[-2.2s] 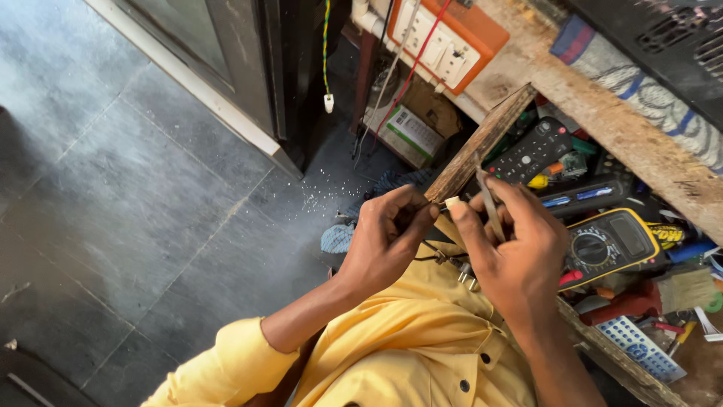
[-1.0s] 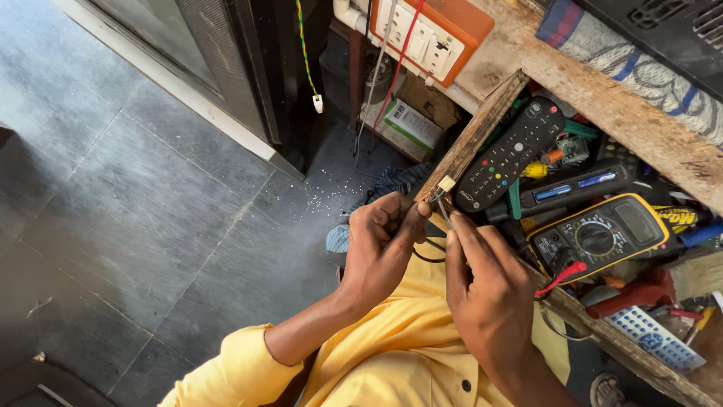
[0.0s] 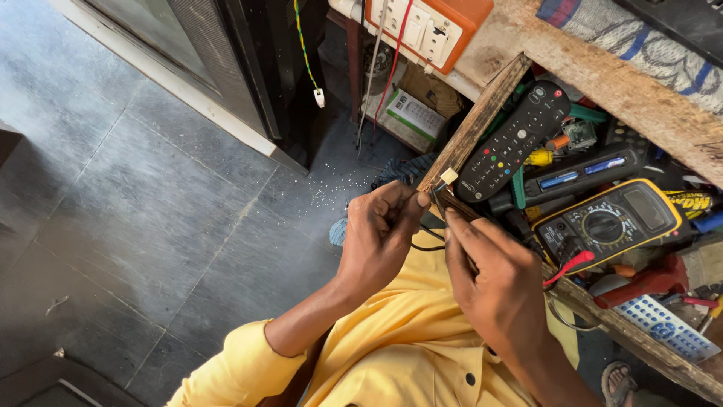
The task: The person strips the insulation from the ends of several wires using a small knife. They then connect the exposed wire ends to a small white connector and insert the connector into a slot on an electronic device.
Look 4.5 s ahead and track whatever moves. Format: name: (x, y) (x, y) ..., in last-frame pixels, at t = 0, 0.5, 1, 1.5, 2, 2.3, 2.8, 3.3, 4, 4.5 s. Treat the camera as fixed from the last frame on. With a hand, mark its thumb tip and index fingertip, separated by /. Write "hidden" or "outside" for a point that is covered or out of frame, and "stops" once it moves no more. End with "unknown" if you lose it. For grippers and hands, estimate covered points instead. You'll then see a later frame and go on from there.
small white connector: (448, 175) (448, 176) (438, 178) (448, 183) (451, 189) (452, 195) (454, 193) (455, 193) (455, 184) (455, 184)
small metal knife blade: (439, 206) (441, 207) (436, 211) (433, 209) (433, 210) (429, 214) (426, 213) (435, 218) (435, 213) (428, 207)
right hand: (450, 233)/(451, 208) (452, 234)/(450, 209) (448, 242)/(442, 214) (455, 256)/(445, 209) (454, 261)/(447, 211) (450, 270)/(443, 217) (441, 272)/(441, 221) (446, 249)/(444, 229) (443, 242)/(446, 216) (437, 251)/(439, 212)

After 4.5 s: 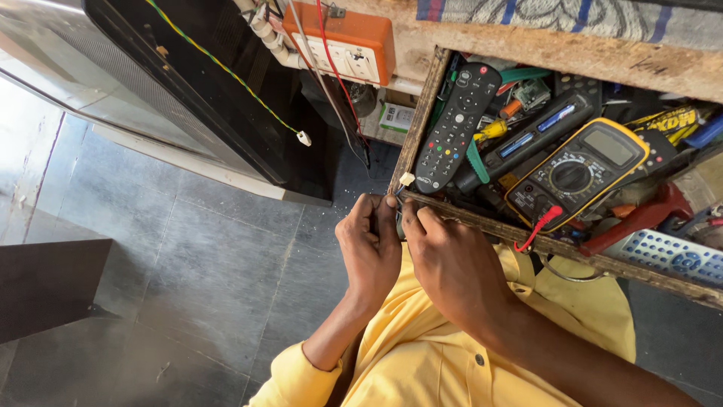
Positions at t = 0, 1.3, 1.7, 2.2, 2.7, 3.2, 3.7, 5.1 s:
black power cord with plug: (401, 232) (436, 223) (451, 271) (488, 225) (444, 253) (428, 271) (407, 255) (413, 216)
small metal knife blade: (400, 203) (438, 261) (647, 265) outside hidden hidden hidden hidden
left hand: (389, 199)/(387, 218) (417, 246)/(420, 259) (389, 274)/(405, 219) (495, 332)/(515, 309) (531, 293)/(524, 277) (533, 326)/(540, 288) (511, 301)/(504, 280) (408, 227)/(411, 224)
right hand: (419, 241)/(412, 205) (429, 293)/(431, 268) (687, 345)/(678, 320) outside outside (542, 340)/(532, 319) (517, 299)/(517, 291) (432, 210)/(439, 210)

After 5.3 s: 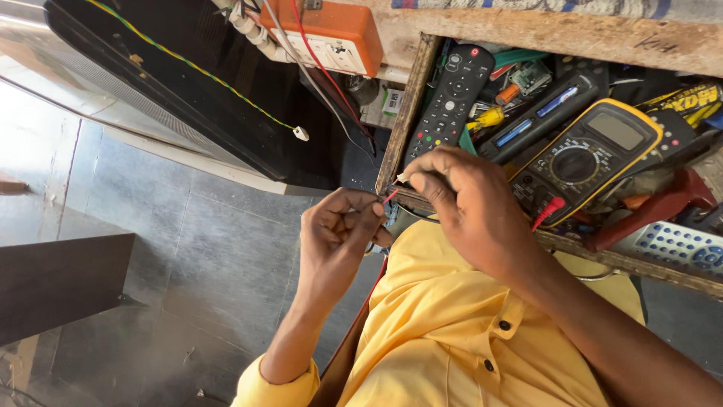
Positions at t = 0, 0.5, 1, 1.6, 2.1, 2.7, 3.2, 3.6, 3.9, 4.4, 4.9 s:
small white connector: (402, 177) (404, 172) (402, 177) (400, 178) (398, 179) hidden hidden hidden hidden hidden (446, 131)
black power cord with plug: (384, 203) (380, 195) (380, 192) (375, 196) (377, 192) (379, 193) (376, 195) (362, 205) (361, 208) (379, 197) (371, 236)
left hand: (378, 208)/(381, 209) (376, 198)/(378, 202) (375, 192)/(378, 198) (371, 193)/(373, 201) (372, 191)/(375, 199) (376, 193)/(377, 199) (372, 197)/(376, 190) (382, 197)/(380, 189) (381, 195)/(380, 189) (376, 198)/(377, 197) (358, 201)/(361, 203)
right hand: (413, 179)/(415, 176) (404, 184)/(399, 160) (395, 188)/(391, 172) (388, 193)/(386, 178) (386, 193)/(386, 178) (389, 195)/(388, 178) (394, 195)/(388, 179) (393, 196)/(390, 182) (397, 196)/(389, 180) (392, 190)/(389, 169) (432, 142)/(433, 132)

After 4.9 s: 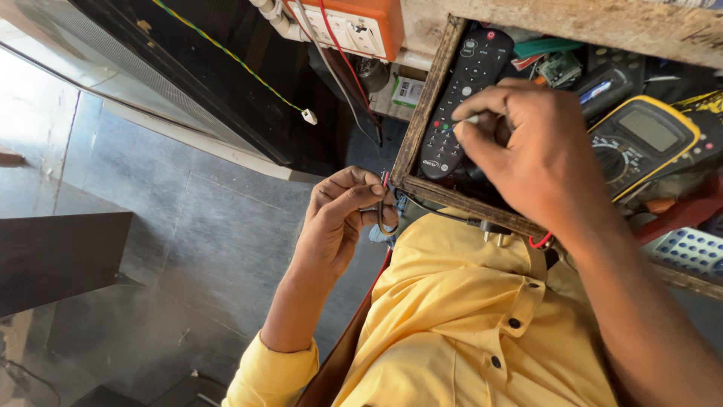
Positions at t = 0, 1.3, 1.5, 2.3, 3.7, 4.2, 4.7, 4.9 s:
small white connector: (471, 119) (444, 124) stops
black power cord with plug: (384, 224) (380, 224) (402, 204) (401, 206) (396, 205) (398, 206) (374, 201) (376, 201)
small metal knife blade: hidden hidden hidden (463, 236) (407, 196) stops
left hand: (373, 187)/(376, 189) (392, 192)/(396, 194) (385, 185)/(390, 188) (389, 190)/(386, 185) (382, 198)/(381, 192) (387, 195)/(385, 190) stops
right hand: (456, 129)/(457, 120) (417, 210)/(428, 208) (432, 255)/(428, 238) (455, 220)/(433, 212) (417, 209)/(417, 202) (417, 211)/(416, 200) (424, 218)/(419, 203) (426, 222)/(417, 205)

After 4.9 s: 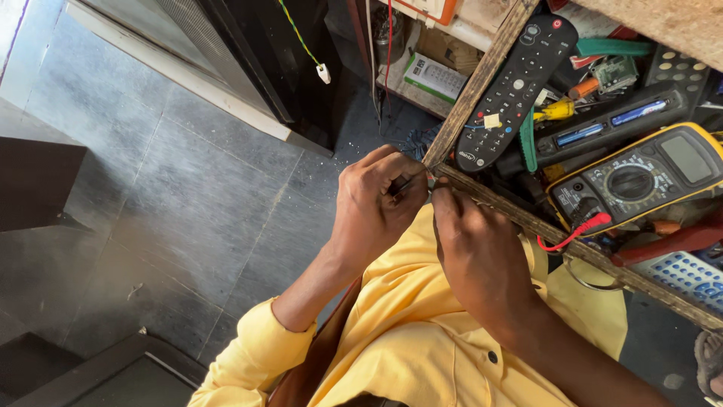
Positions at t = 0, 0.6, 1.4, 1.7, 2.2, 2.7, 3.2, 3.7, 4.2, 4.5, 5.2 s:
black power cord with plug: (402, 187) (425, 185) (457, 211) (458, 206) (446, 194) (449, 191) (451, 193) (455, 195) (453, 193) stops
small metal knife blade: (430, 185) (453, 180) (500, 186) (509, 183) (464, 209) (466, 205) (461, 204) (461, 204) hidden hidden hidden
left hand: (418, 181)/(418, 173) (413, 177)/(414, 174) (452, 217)/(456, 205) (450, 215)/(446, 215) (441, 199)/(446, 193) (444, 199)/(449, 192) (448, 200)/(452, 193) (451, 198)/(451, 194) (451, 200)/(450, 197) (450, 197)/(451, 198) (446, 193)/(448, 194)
right hand: (447, 215)/(441, 196) (455, 198)/(458, 191) (470, 202)/(466, 202) (482, 197)/(475, 202) (487, 216)/(468, 212) (474, 225)/(468, 190) (468, 228)/(467, 189) (467, 229)/(468, 186) stops

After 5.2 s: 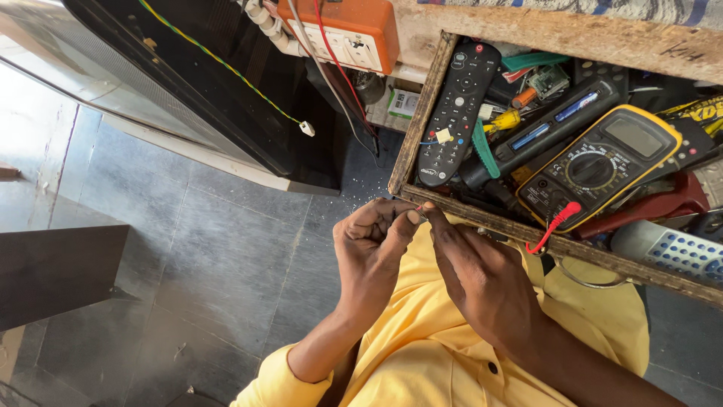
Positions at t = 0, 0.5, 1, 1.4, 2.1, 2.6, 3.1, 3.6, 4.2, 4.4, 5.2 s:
black power cord with plug: (419, 210) (419, 212) (407, 223) (436, 227) (440, 230) (436, 236) (439, 239) (436, 238) (434, 265) (432, 278) (414, 245)
small metal knife blade: hidden hidden (444, 223) (447, 225) (464, 238) (429, 220) (476, 238) (472, 236) (441, 264) (444, 275) hidden
left hand: (414, 214)/(418, 214) (417, 215)/(420, 216) (421, 222)/(425, 215) (429, 232)/(433, 228) (434, 239)/(438, 229) (435, 240)/(437, 236) (435, 240)/(437, 234) (428, 238)/(431, 229) (464, 307)/(409, 287) (457, 319)/(411, 293) (446, 290)/(385, 264)
right hand: (438, 247)/(430, 203) (440, 250)/(432, 204) (450, 234)/(453, 209) (448, 233)/(455, 217) (451, 238)/(457, 217) (452, 238)/(455, 223) (460, 241)/(451, 229) (455, 244)/(457, 234) (453, 288)/(451, 250) (447, 290)/(454, 257) (439, 252)/(436, 228)

